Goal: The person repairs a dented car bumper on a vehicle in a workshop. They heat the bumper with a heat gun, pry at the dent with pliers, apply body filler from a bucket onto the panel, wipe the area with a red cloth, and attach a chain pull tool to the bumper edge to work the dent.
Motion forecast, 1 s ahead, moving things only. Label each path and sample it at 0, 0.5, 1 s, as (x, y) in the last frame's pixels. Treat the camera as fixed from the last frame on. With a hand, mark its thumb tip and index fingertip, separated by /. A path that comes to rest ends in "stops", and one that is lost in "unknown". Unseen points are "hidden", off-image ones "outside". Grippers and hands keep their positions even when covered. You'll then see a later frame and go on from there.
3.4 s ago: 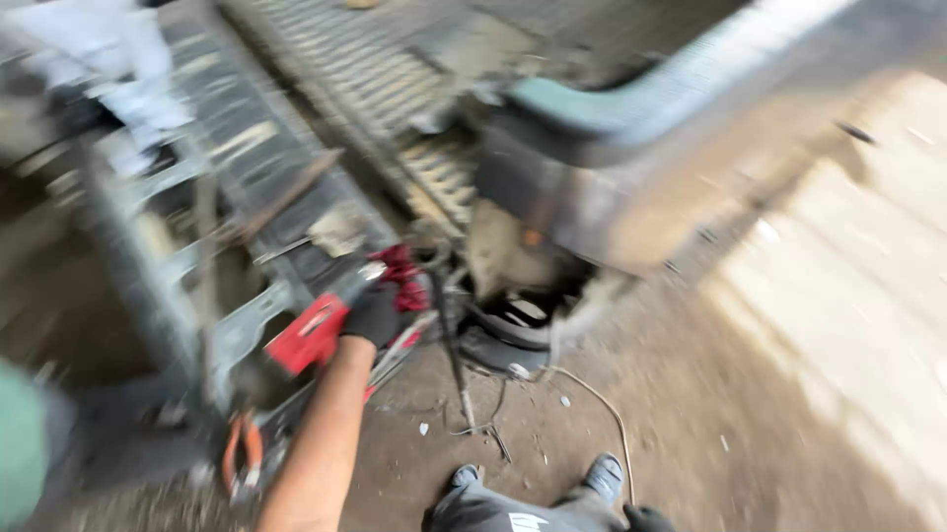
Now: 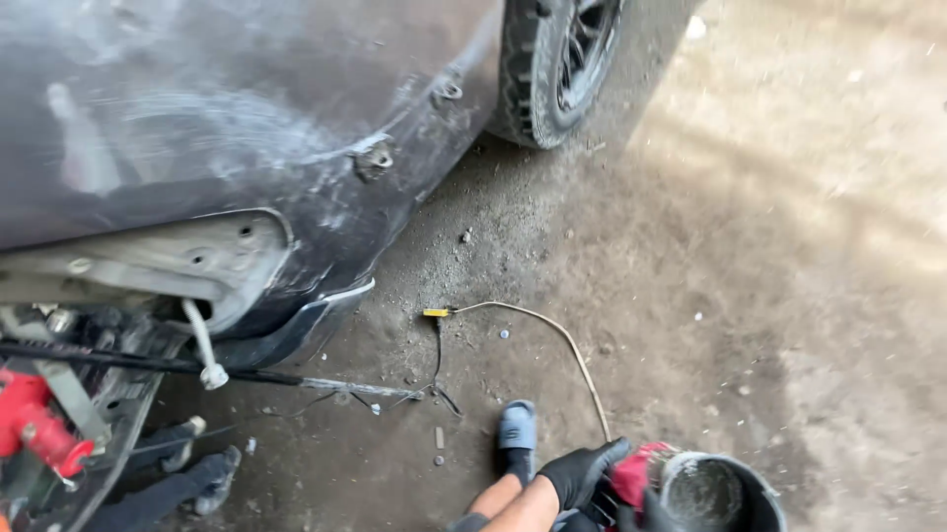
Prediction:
red patterned cloth: (633, 473) (491, 367) (328, 124)
left hand: (623, 442)/(619, 474) (497, 352)/(497, 347) (278, 103)/(278, 95)

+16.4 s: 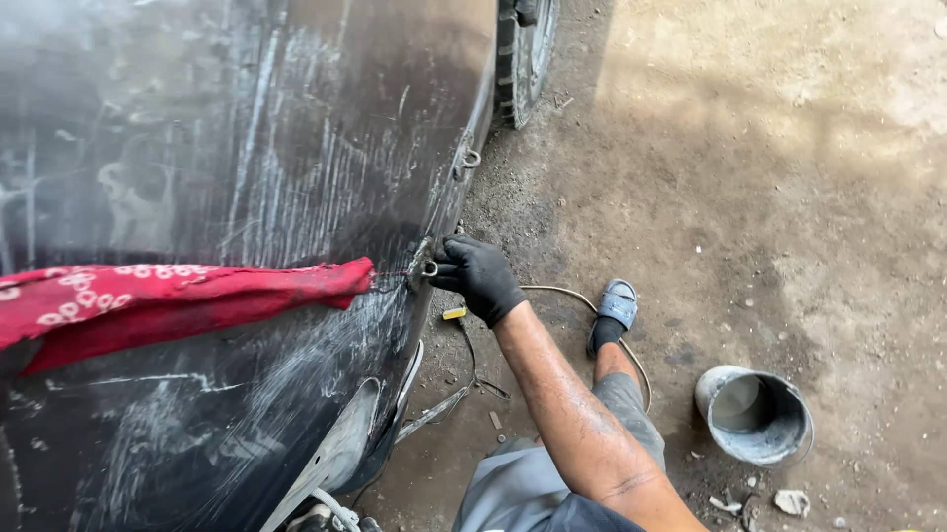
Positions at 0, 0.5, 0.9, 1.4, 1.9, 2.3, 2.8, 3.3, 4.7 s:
red patterned cloth: hidden hidden hidden (174, 290) (182, 275) (168, 297) (208, 287) (188, 330) outside
right hand: (438, 267)/(436, 254) (451, 251)/(441, 234) (434, 264)/(431, 238) (422, 305)/(419, 258) (443, 267)/(433, 229) (449, 280)/(455, 241) (435, 311)/(440, 284) (446, 341)/(437, 291) outside

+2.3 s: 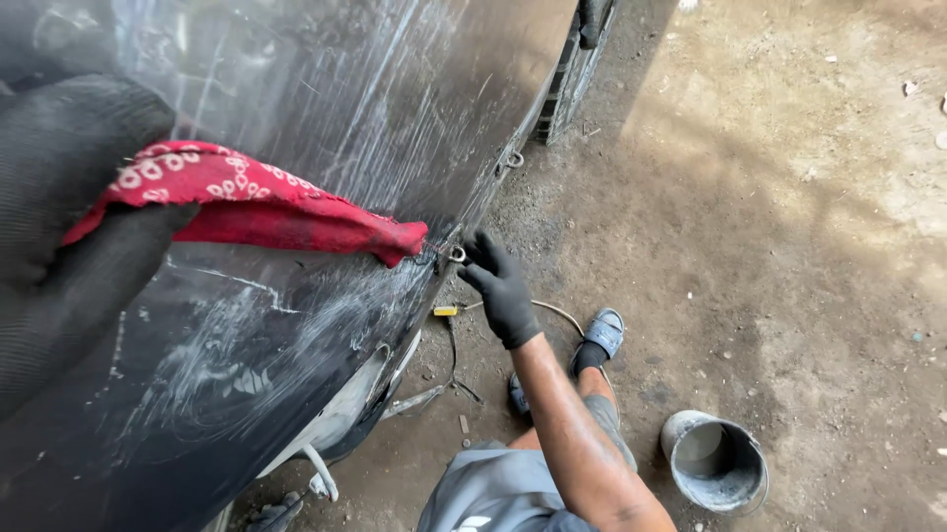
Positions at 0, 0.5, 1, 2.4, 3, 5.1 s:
red patterned cloth: (252, 204) (289, 202) (270, 231) outside (112, 492) (148, 444)
red heat gun: hidden hidden outside outside outside (191, 469)
left hand: (182, 210)/(185, 136) (205, 221)/(217, 162) (295, 297)/(290, 284) outside outside outside
right hand: (467, 270)/(478, 235) (449, 296)/(457, 272) (462, 323)/(459, 276) outside outside unknown

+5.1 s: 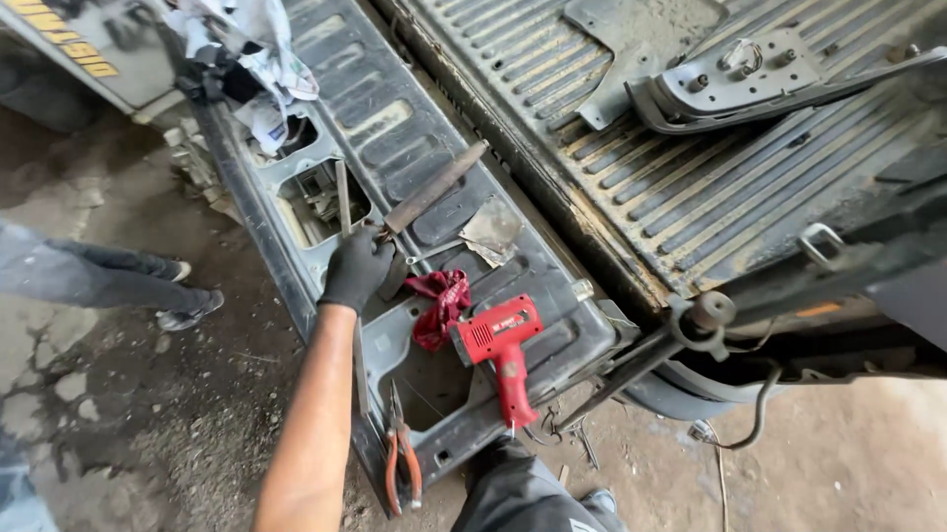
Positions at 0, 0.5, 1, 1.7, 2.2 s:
metal chain pull tool: (432, 192) (405, 187) (295, 251) outside outside
left hand: (392, 243)/(381, 237) (409, 214)/(403, 207) (299, 274)/(323, 276) outside outside

